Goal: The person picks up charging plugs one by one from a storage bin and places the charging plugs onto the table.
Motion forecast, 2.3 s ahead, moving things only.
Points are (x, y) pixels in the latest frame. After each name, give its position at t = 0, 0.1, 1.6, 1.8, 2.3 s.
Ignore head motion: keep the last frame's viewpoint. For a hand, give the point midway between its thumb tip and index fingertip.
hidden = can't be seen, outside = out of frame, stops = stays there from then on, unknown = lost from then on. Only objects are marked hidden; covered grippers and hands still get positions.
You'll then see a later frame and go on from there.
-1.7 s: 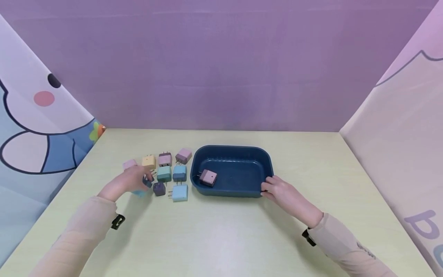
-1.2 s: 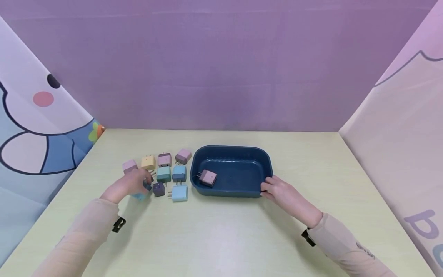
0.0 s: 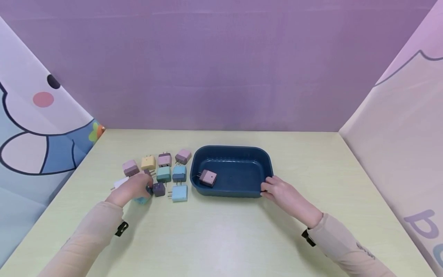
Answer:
left hand: (148, 193) (148, 194) (173, 165) (178, 165) (196, 163)

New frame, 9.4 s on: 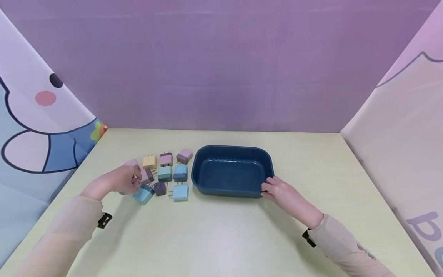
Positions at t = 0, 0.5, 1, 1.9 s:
pink and purple charging plug: (135, 180) (128, 186) (127, 190) (125, 198)
left hand: (138, 184) (131, 190) (129, 194) (131, 198)

